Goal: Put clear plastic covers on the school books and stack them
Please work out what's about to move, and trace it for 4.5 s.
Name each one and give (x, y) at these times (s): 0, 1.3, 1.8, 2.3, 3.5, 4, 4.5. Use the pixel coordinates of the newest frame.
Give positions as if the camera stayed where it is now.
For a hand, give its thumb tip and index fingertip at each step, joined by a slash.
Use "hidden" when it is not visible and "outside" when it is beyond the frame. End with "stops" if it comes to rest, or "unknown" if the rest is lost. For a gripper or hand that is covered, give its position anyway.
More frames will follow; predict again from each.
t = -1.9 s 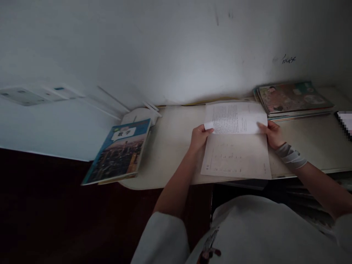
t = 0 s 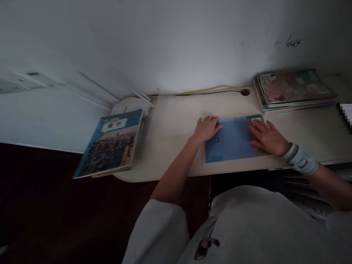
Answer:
blue physics textbook: (235, 139) (238, 143) (248, 126) (254, 118) (251, 136) (247, 143) (248, 143)
clear plastic book cover: (235, 140) (237, 143) (235, 163) (255, 125) (247, 138) (245, 144) (245, 144)
left hand: (224, 127)/(221, 120) (229, 126)/(223, 129) (207, 98)/(222, 116) (218, 130)/(224, 103) (220, 138)/(222, 149) (248, 176)/(240, 148) (222, 162)/(226, 164)
right hand: (249, 145)/(247, 131) (241, 170)/(234, 166) (264, 134)/(257, 126) (268, 113)/(265, 116) (267, 120)/(263, 126) (260, 133)/(259, 135) (266, 129)/(262, 118)

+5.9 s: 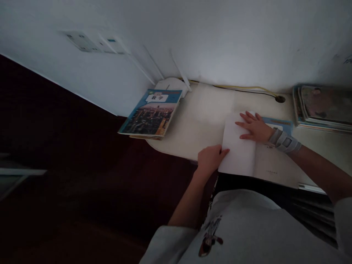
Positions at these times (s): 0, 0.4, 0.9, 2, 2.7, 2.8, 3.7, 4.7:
left hand: (226, 149)/(219, 157) (238, 154)/(230, 158) (226, 135)/(217, 123) (228, 135)/(223, 126) (219, 128)/(221, 128) (219, 128)/(222, 128) (246, 171)/(252, 149) (241, 156)/(236, 141)
right hand: (239, 137)/(236, 123) (244, 140)/(241, 129) (236, 139)/(236, 134) (233, 119)/(238, 115) (240, 110)/(240, 109) (240, 107)/(240, 106) unknown

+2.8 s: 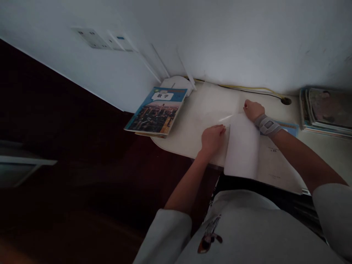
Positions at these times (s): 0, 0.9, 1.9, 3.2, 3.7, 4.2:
blue physics textbook: (260, 153) (260, 152) (256, 148) (259, 143) (277, 149) (275, 149)
clear plastic book cover: (217, 119) (219, 124) (220, 120) (219, 118) (287, 140) (275, 147)
left hand: (223, 129)/(225, 129) (248, 173)/(255, 151) (244, 158)/(239, 142) (211, 102)/(224, 106) (288, 137)/(283, 119) (286, 128)/(284, 117)

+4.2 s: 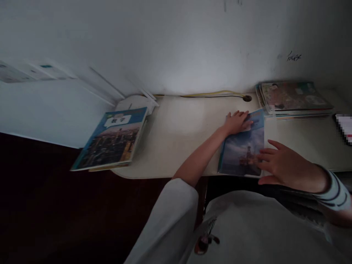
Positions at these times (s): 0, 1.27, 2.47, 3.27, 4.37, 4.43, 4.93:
blue physics textbook: (246, 144) (242, 144) (241, 150) (240, 151) (241, 150) (241, 151) (239, 151)
clear plastic book cover: (247, 142) (242, 142) (241, 149) (240, 149) (241, 148) (241, 149) (238, 149)
left hand: (251, 122)/(249, 113) (216, 124)/(215, 126) (208, 129)/(209, 130) (241, 154)/(240, 137) (223, 144)/(219, 132) (230, 149)/(226, 136) (216, 157)/(210, 143)

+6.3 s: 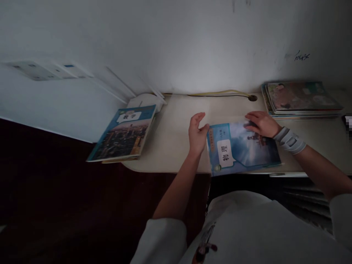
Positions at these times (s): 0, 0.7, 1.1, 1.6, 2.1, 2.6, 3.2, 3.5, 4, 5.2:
blue physics textbook: (243, 147) (244, 149) (245, 145) (243, 149) (243, 149) (244, 151) (244, 150) (244, 150) (243, 149) (244, 157)
clear plastic book cover: (243, 145) (244, 147) (245, 145) (243, 149) (243, 149) (244, 151) (244, 150) (244, 150) (243, 149) (244, 157)
left hand: (208, 125)/(202, 115) (213, 132)/(214, 132) (228, 126)/(226, 128) (242, 126)/(237, 130) (237, 127)/(233, 130) (232, 128)/(229, 131) (224, 126)/(219, 127) (240, 132)/(238, 126) (244, 142)/(238, 127) (247, 133)/(238, 137)
right hand: (246, 126)/(245, 117) (265, 125)/(266, 126) (261, 116)/(263, 121) (266, 124)/(271, 132) (245, 122)/(249, 124) (243, 124)/(250, 126) (254, 120)/(255, 120) (253, 120)/(251, 120) (243, 140)/(242, 126) (256, 140)/(261, 124)

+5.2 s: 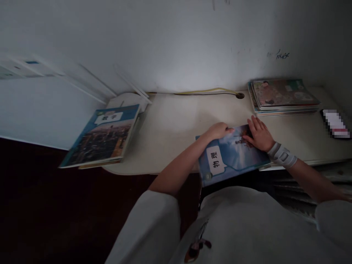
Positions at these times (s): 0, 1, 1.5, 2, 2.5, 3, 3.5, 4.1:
blue physics textbook: (233, 154) (234, 137) (249, 148) (234, 141) (244, 140) (275, 94) (287, 87) (278, 92)
clear plastic book cover: (233, 154) (234, 137) (249, 148) (234, 141) (244, 140) (275, 94) (287, 87) (278, 92)
left hand: (234, 130)/(226, 135) (213, 120)/(221, 130) unknown
right hand: (244, 136)/(248, 121) (252, 124)/(243, 129) (260, 119)/(235, 135) (265, 129)/(272, 110) (266, 141)/(276, 136) (285, 101)/(283, 106) (291, 87)/(282, 90) (291, 104)/(291, 96)

